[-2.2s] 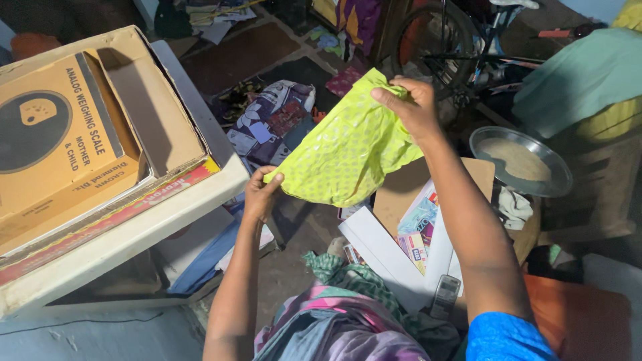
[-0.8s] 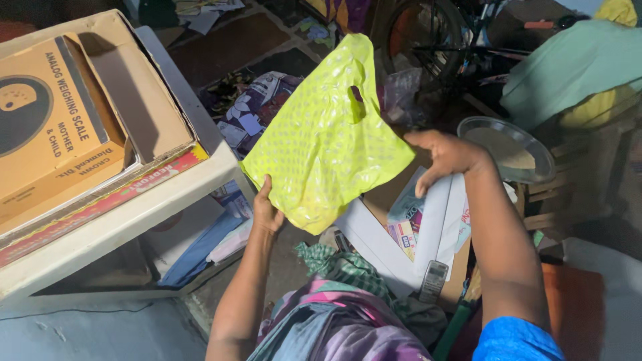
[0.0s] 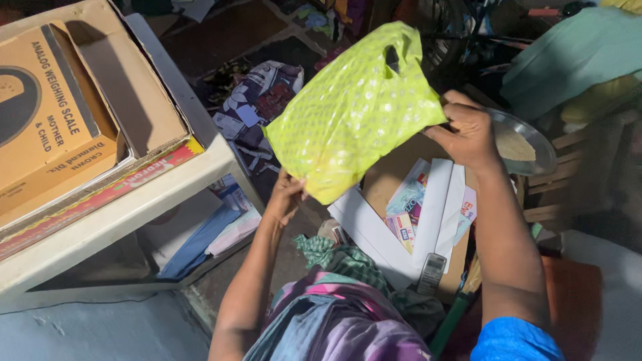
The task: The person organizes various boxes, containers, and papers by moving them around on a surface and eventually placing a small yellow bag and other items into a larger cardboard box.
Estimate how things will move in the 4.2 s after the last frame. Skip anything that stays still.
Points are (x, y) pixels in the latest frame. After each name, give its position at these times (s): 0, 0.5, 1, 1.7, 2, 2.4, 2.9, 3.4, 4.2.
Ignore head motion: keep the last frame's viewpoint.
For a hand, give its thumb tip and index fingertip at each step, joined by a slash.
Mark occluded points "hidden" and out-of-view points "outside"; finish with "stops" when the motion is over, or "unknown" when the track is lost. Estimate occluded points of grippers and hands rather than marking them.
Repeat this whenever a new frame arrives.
yellow-green dotted plastic bag: (351, 115) (324, 81) (309, 83) (313, 171) (289, 164) (267, 161) (292, 172) stops
left hand: (305, 180)/(301, 161) (299, 168)/(294, 152) (246, 156)/(229, 130) (321, 186)/(318, 142) (267, 155)/(272, 145) (231, 167)/(238, 155) (275, 169)/(285, 162) (296, 170)/(300, 165) (297, 172)/(293, 165)
right hand: (424, 131)/(429, 122) (434, 115)/(455, 92) (384, 142)/(384, 126) (360, 158)/(359, 150) (351, 176)/(362, 157) (352, 172)/(356, 163) (342, 176)/(345, 170) (340, 170)/(345, 163) (345, 166)/(348, 160)

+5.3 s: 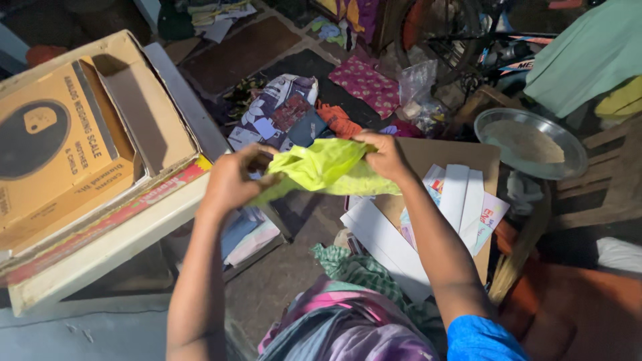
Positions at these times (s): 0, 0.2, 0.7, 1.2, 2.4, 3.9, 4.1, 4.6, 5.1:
yellow-green dotted plastic bag: (323, 170) (339, 142) (335, 149) (335, 149) (335, 141) (341, 179) (346, 195) (340, 194) (313, 194)
left hand: (277, 178)/(272, 156) (241, 175)/(225, 138) (300, 175)/(300, 168) (302, 183)/(300, 174) (302, 194)/(284, 194) (300, 197)/(279, 176) (307, 206)/(303, 179) (303, 202)/(297, 195) (276, 192)/(267, 206)
right hand: (369, 152)/(357, 137) (386, 142)/(381, 131) (369, 143)/(370, 127) (375, 180)/(377, 162) (376, 163)/(389, 153) (388, 181)/(402, 160) (389, 184)/(391, 165) (388, 191)/(385, 180) (349, 208)/(350, 199)

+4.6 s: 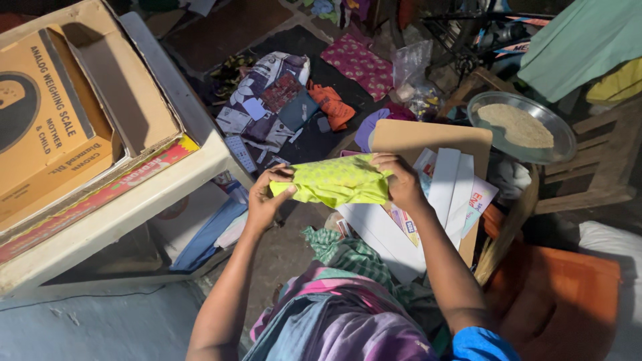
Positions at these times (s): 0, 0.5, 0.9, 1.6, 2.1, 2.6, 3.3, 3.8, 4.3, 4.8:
yellow-green dotted plastic bag: (333, 182) (300, 183) (243, 187) (161, 69) (168, 75) (169, 91) (158, 101) (149, 96) (157, 100) (156, 101)
orange weighing scale box: (38, 122) (38, 122) (38, 122) (38, 122) (38, 122) (46, 138) (10, 142) outside (8, 149) (22, 153)
left hand: (295, 190)/(290, 183) (268, 178)/(258, 192) (222, 185)/(207, 198) (161, 193)/(144, 150) (147, 186)/(169, 172) (162, 181)/(173, 172) outside outside outside (65, 177)/outside
right hand: (382, 180)/(379, 169) (342, 196)/(344, 187) (300, 195)/(297, 175) (219, 119)/(216, 108) (197, 122)/(191, 117) (200, 130)/(194, 125) (195, 134)/(205, 132) (197, 133)/(174, 109) (186, 160)/(178, 126) (184, 163)/(163, 123)

